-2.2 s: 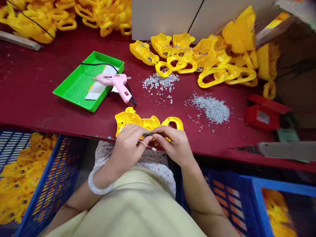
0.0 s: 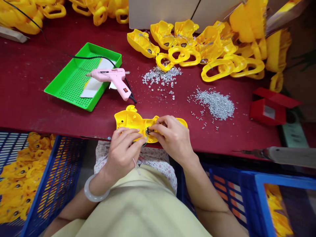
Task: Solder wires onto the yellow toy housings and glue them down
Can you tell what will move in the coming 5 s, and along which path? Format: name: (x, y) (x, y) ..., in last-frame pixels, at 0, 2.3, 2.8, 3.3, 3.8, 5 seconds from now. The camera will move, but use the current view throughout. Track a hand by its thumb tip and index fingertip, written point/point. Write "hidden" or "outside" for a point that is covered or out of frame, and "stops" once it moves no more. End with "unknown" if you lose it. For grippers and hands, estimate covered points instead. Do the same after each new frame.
gray electric screwdriver: (291, 156) (298, 169) hidden (266, 202) (264, 211) (204, 114)
left hand: (139, 143)/(147, 141) (173, 148)/(171, 150) (161, 156)/(160, 156) (163, 157)/(162, 156) (163, 154)/(162, 151) (150, 141)/(156, 142)
right hand: (152, 130)/(151, 129) (312, 155)/outside unknown

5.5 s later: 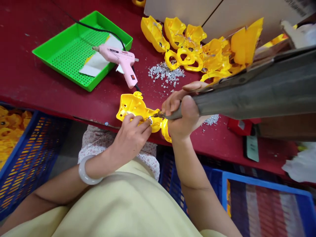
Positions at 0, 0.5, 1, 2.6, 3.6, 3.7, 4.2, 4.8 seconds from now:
yellow toy housing with loop handle: (146, 114) (152, 115) (153, 115) (153, 115) (153, 115) (153, 115) (156, 115) (156, 115)
gray electric screwdriver: (237, 97) (297, 152) (301, 173) (246, 184) (246, 178) (246, 165) (233, 129) (229, 128)
left hand: (150, 131)/(151, 131) (150, 129)/(153, 128) (163, 87)/(162, 88) (159, 149)/(158, 147) (160, 148)/(162, 144) (161, 155)/(163, 152) (149, 126)/(161, 107) (151, 124)/(158, 109)
right hand: (184, 93)/(186, 92) (314, 146)/(300, 122) (281, 174)/(266, 144) (288, 202)/(271, 173) (299, 192)/(267, 175) (303, 178)/(281, 164) (224, 117)/(219, 109) (221, 121)/(218, 110)

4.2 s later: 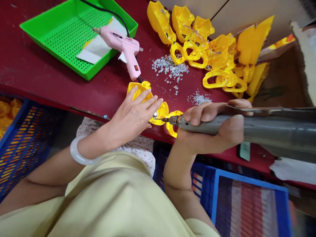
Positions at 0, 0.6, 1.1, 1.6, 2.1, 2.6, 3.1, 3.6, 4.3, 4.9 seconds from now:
gray electric screwdriver: (247, 128) (242, 127) (272, 157) (294, 175) (277, 138) (255, 123) (245, 120) (250, 119) outside (308, 185)
left hand: (150, 122)/(164, 103) (152, 120)/(161, 104) (161, 124)/(163, 122) (167, 133)/(167, 134) (155, 121)/(169, 102) (154, 118)/(164, 102) (154, 118)/(163, 102) (153, 117)/(164, 101) (168, 137)/(173, 127) (153, 128)/(145, 131)

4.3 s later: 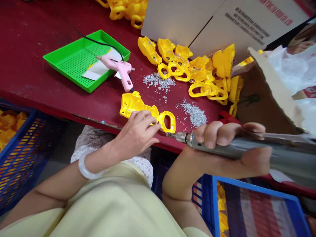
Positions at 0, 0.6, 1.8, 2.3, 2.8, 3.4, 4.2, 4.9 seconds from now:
yellow toy housing with loop handle: (147, 112) (147, 112) (146, 115) (146, 117) (146, 120) (147, 120) stops
gray electric screwdriver: (252, 151) (245, 156) (256, 162) (256, 162) (256, 162) (253, 151) (268, 131) (248, 120)
left hand: (157, 137)/(160, 128) (143, 129)/(136, 132) (133, 118)/(136, 115) (131, 119)/(131, 116) (142, 111)/(140, 114) (142, 113)/(142, 113) (145, 111)/(145, 109) (150, 104)/(148, 106)
right hand: (257, 146)/(252, 128) (258, 151)/(253, 137) (224, 156)/(215, 139) (161, 120)/(162, 115) (156, 135)/(155, 135) (237, 144)/(246, 134) (231, 120)/(238, 119) (230, 111)/(235, 109)

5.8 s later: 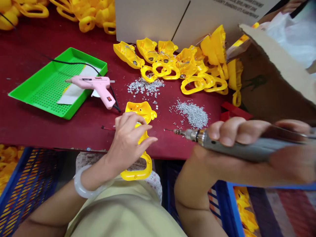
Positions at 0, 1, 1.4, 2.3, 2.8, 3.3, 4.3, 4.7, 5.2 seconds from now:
yellow toy housing with loop handle: (141, 135) (137, 140) (137, 137) (143, 133) (145, 132) stops
gray electric screwdriver: (257, 147) (251, 170) (233, 143) (225, 104) (227, 105) (230, 106) stops
small round electronic module with wires: hidden (134, 138) (134, 135) (139, 131) (141, 130) (143, 134) stops
left hand: (155, 137)/(151, 129) (138, 130)/(140, 120) (133, 119)/(135, 122) (139, 116)/(139, 118) (142, 116)/(140, 116) (142, 116)/(140, 117) (139, 123)/(135, 125) (139, 117)/(136, 121) (141, 118)/(141, 116)
right hand: (285, 142)/(285, 126) (301, 179)/(293, 149) (256, 138)/(254, 121) (203, 88)/(208, 87) (208, 89)/(212, 89) (204, 93)/(211, 88) (207, 92)/(213, 89) (207, 93)/(211, 90) (206, 93)/(211, 90)

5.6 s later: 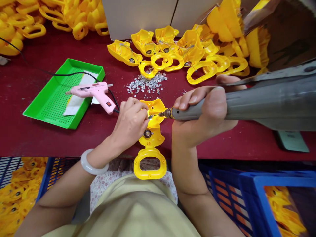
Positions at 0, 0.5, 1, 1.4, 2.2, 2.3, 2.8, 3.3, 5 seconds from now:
gray electric screwdriver: (242, 105) (242, 106) (240, 110) (239, 112) (237, 113) (237, 113) (239, 112) (240, 108) (227, 48)
left hand: (146, 117)/(145, 122) (148, 118)/(148, 117) (149, 119)/(153, 117) (149, 117)/(150, 117) (151, 117)/(151, 118) (150, 116)/(150, 118) (148, 122)/(148, 119) (153, 117)/(149, 121) (151, 114)/(148, 120)
right hand: (212, 88)/(222, 83) (216, 87)/(223, 84) (235, 89)/(231, 83) (243, 92)/(238, 82) (249, 91)/(240, 85) (249, 89)/(240, 85) (244, 93)/(240, 85) (229, 86)/(234, 84) (163, 77)/(161, 79)

